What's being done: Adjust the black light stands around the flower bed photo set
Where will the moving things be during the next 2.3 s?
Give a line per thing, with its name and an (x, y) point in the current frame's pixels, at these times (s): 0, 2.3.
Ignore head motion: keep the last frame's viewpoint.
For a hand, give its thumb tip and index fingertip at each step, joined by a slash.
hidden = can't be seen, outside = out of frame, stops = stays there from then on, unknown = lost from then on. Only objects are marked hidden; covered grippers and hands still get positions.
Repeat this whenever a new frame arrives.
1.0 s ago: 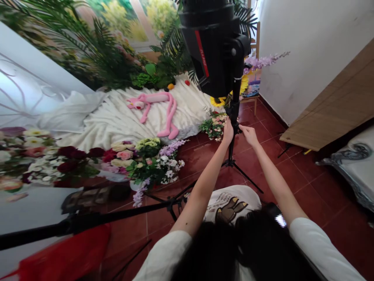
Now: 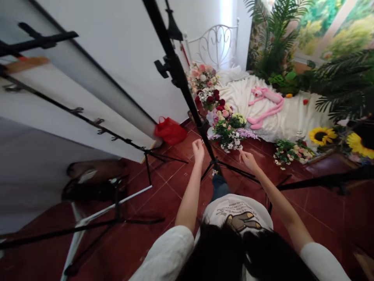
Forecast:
black light stand with softbox: (196, 117) (195, 107)
left hand: (199, 140)/(201, 140) (194, 116)/(200, 121)

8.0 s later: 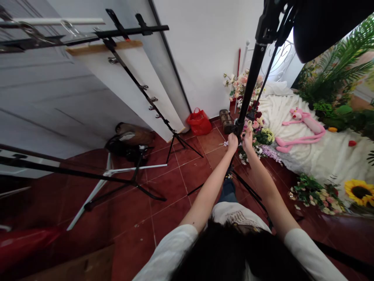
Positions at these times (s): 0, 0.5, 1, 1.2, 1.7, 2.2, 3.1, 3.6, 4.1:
black light stand with red-striped strobe: (345, 258) (345, 258) (345, 258) (345, 258) (345, 258) outside outside outside outside
black light stand with softbox: (240, 121) (242, 132) (245, 144) (246, 149) stops

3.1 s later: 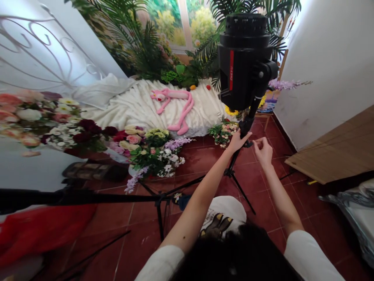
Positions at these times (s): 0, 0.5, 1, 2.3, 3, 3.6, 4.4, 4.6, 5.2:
black light stand with red-striped strobe: (248, 123) (248, 122) (250, 117) (251, 115) (251, 118) (251, 119) (253, 119) (252, 119) (248, 113)
left hand: (252, 133)/(248, 133) (250, 135)/(249, 132) (250, 133)/(247, 131) (247, 132)/(247, 135) (247, 132)/(247, 137) (248, 132)/(248, 136) (250, 134)/(248, 136) (253, 134)/(248, 134) (249, 125)/(244, 125)
right hand: (253, 141)/(257, 144) (237, 132)/(243, 127) (235, 121)/(239, 125) (248, 147)/(251, 143) (248, 143)/(249, 144) (247, 143)/(249, 142) (250, 138)/(248, 142) (251, 137)/(247, 140) (249, 127)/(246, 127)

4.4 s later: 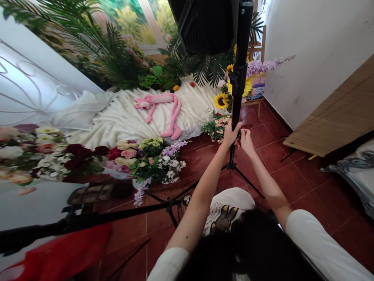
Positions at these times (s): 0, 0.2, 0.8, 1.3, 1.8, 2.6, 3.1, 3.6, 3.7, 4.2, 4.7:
black light stand with red-striped strobe: (237, 107) (236, 107) (231, 102) (235, 103) (207, 156) stops
black light stand with softbox: (82, 222) (82, 222) (82, 222) (82, 222) (82, 222) outside outside outside (1, 234) outside outside
left hand: (240, 123)/(238, 126) (243, 123)/(238, 124) (237, 114)/(233, 115) (241, 119)/(238, 117) (190, 158)/(189, 157) (50, 226)/(44, 228) (60, 216)/(44, 221) (63, 216)/(44, 226) (63, 216)/(45, 225) (60, 217)/(46, 222) unknown
right hand: (241, 128)/(240, 132) (242, 126)/(239, 129) (238, 116)/(235, 117) (243, 119)/(241, 120) (223, 135)/(222, 137) (61, 204)/(90, 203) (55, 209)/(77, 207) unknown

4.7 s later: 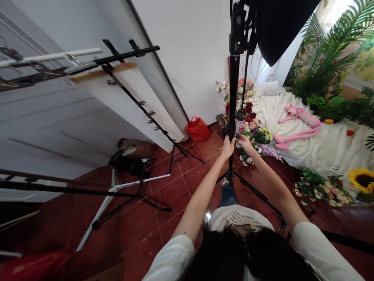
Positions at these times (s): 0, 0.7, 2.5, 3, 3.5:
black light stand with softbox: (232, 125) (232, 120) (231, 114) stops
right hand: (237, 141)/(237, 136) (224, 145)/(226, 134) (236, 132)/(239, 137) (240, 133)/(234, 136) (237, 129)/(235, 135)

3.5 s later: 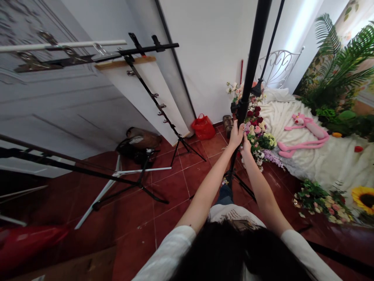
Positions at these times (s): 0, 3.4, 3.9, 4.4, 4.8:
black light stand with red-striped strobe: (345, 260) outside outside outside outside
black light stand with softbox: (241, 117) (245, 151) stops
left hand: (242, 124)/(242, 121) outside outside outside outside
right hand: (243, 131)/(241, 137) outside outside unknown

